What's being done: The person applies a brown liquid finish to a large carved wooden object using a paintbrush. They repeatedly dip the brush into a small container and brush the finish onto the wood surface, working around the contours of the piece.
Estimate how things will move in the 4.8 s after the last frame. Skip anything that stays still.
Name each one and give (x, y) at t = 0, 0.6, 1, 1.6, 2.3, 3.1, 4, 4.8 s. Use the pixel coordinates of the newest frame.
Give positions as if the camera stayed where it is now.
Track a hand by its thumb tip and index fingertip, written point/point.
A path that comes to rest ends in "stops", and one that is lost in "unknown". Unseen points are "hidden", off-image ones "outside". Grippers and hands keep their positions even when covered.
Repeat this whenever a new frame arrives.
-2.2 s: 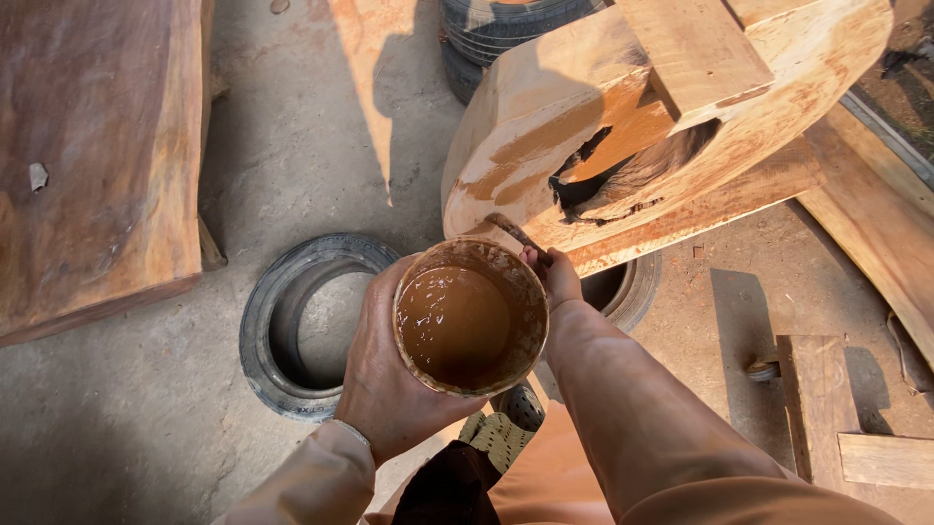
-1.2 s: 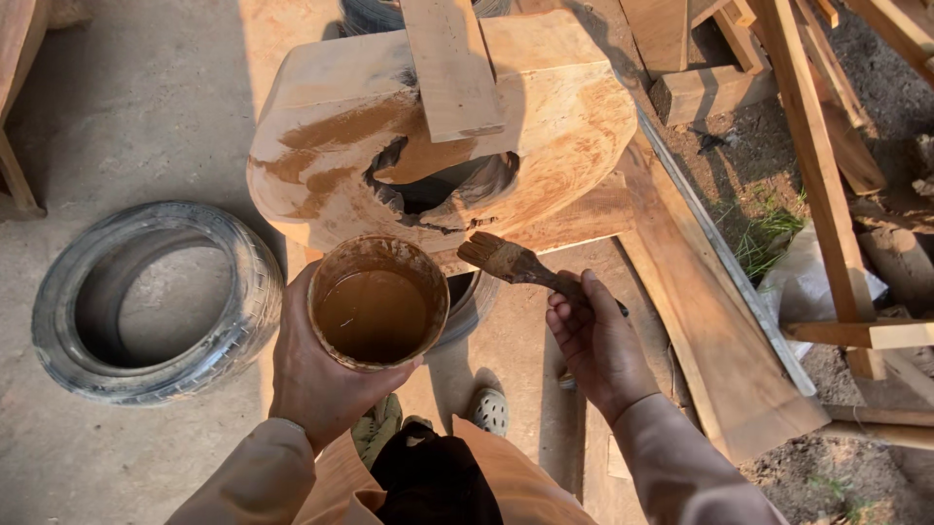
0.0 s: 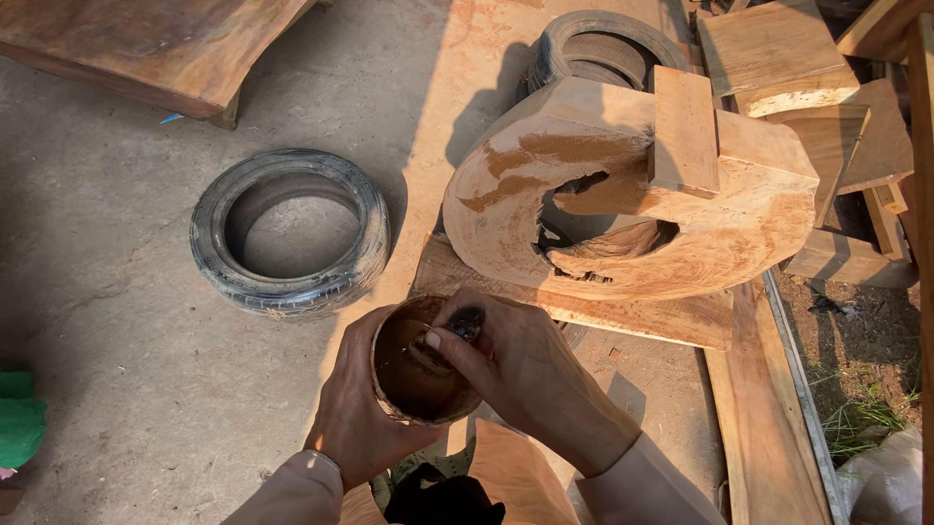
small cup of brown finish: (423, 365) (465, 313) (471, 330) (458, 361) (470, 338) (482, 328) (451, 322) (459, 351)
dark-handled paintbrush: (450, 335) (496, 298) (491, 324) (474, 358) (488, 340) (512, 333) hidden (495, 260)
left hand: (450, 419)/(397, 304) (505, 343)/(448, 265) (490, 357)/(459, 299) (471, 382)/(447, 341) (481, 361)/(455, 320) (492, 351)/(466, 309) (466, 343)/(430, 307) (469, 374)/(439, 332)
right hand: (432, 334)/(445, 327) (492, 306)/(493, 297) (488, 331)/(491, 322) (469, 359)/(472, 350) (486, 342)/(490, 335) (521, 332)/(520, 326) (512, 255)/(516, 254) (488, 261)/(489, 261)

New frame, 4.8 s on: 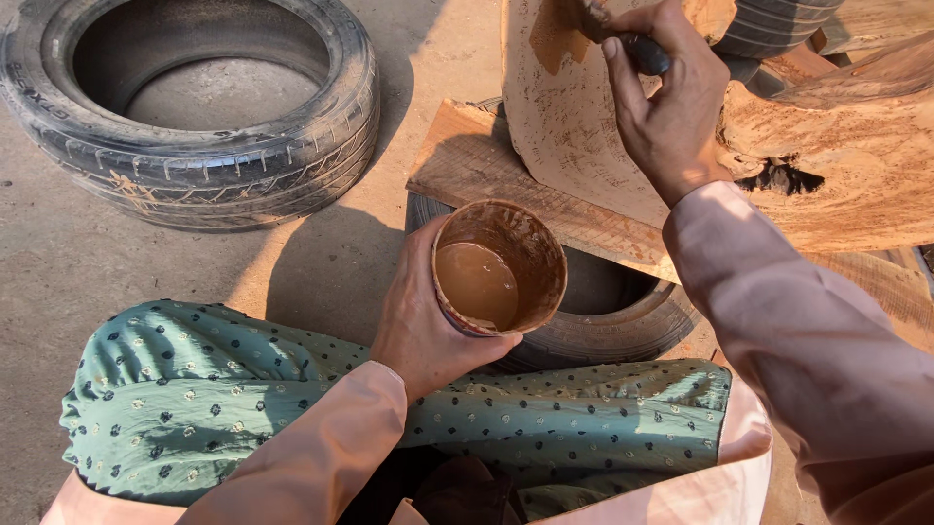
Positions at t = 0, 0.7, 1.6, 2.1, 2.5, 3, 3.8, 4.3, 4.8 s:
small cup of brown finish: (498, 270) (478, 269) (510, 282) (518, 285) (509, 285) (501, 283) (499, 283) (508, 283) (531, 280)
dark-handled paintbrush: (622, 35) (628, 35) (707, 38) (651, 112) (632, 86) (608, 69) (663, 119) (670, 207) (705, 123)
left hand: (516, 334)/(452, 214) (496, 334)/(438, 213) (523, 348)/(475, 222) (527, 353)/(480, 224) (522, 350)/(469, 223) (518, 350)/(464, 220) (516, 352)/(460, 220) (523, 351)/(473, 220) (538, 344)/(502, 218)
right hand: (601, 42)/(606, 41) (629, 47)/(635, 44) (706, 41)/(710, 58) (656, 92)/(663, 104) (630, 63)/(644, 72) (605, 62)/(622, 68) (668, 110)/(686, 121) (685, 191)/(691, 206) (697, 147)/(708, 154)

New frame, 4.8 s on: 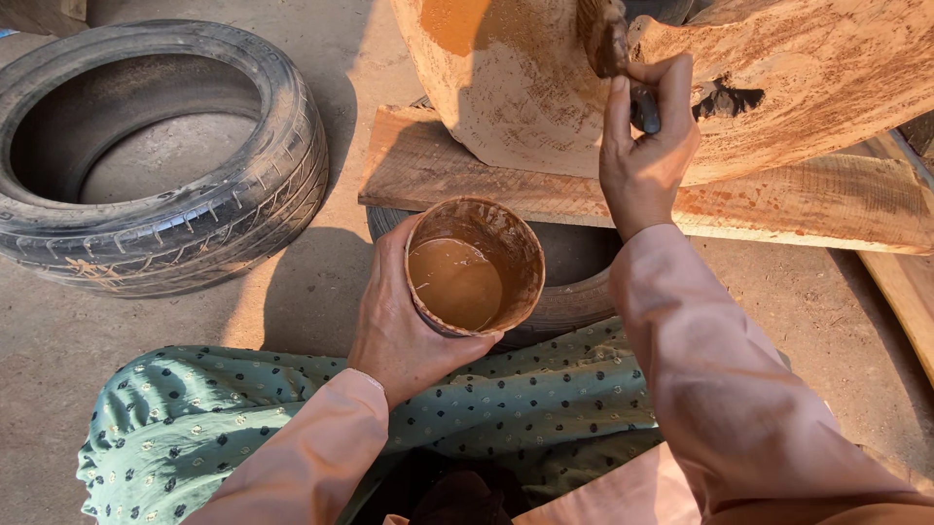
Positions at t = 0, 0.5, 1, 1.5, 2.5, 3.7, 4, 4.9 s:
small cup of brown finish: (474, 268) (488, 272) (484, 272) (510, 275) (512, 274) (468, 285) (453, 283) (442, 284)
dark-handled paintbrush: (620, 66) (631, 120) (753, 177) (723, 168) (658, 191) (606, 191) (623, 190) (753, 189)
left hand: (498, 330)/(428, 213) (513, 333)/(442, 215) (511, 335)/(445, 217) (532, 340)/(475, 220) (533, 337)/(478, 220) (493, 347)/(424, 230) (482, 343)/(411, 229) (477, 342)/(399, 230)
right hand: (618, 92)/(631, 97) (633, 132)/(649, 137) (765, 177)/(775, 186) (748, 181)/(758, 189) (692, 188)/(698, 194) (618, 188)/(624, 198) (651, 194)/(650, 197) (746, 186)/(762, 192)

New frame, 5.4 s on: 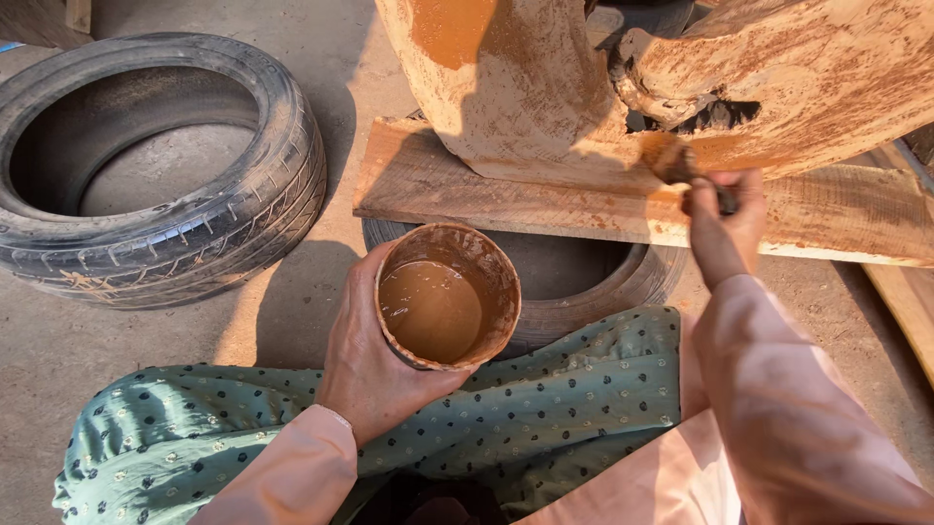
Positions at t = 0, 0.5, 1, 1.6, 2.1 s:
small cup of brown finish: (447, 298) (463, 291) (497, 286) (612, 235) (705, 156)
dark-handled paintbrush: (687, 172) (802, 90) outside outside (853, 80)
left hand: (478, 361)/(404, 241) (493, 354)/(424, 239) (525, 349)/(454, 226) (619, 312)/(574, 168) (698, 240)/(670, 81)
right hand: (701, 184)/(715, 183) (854, 103)/(867, 99) outside outside outside

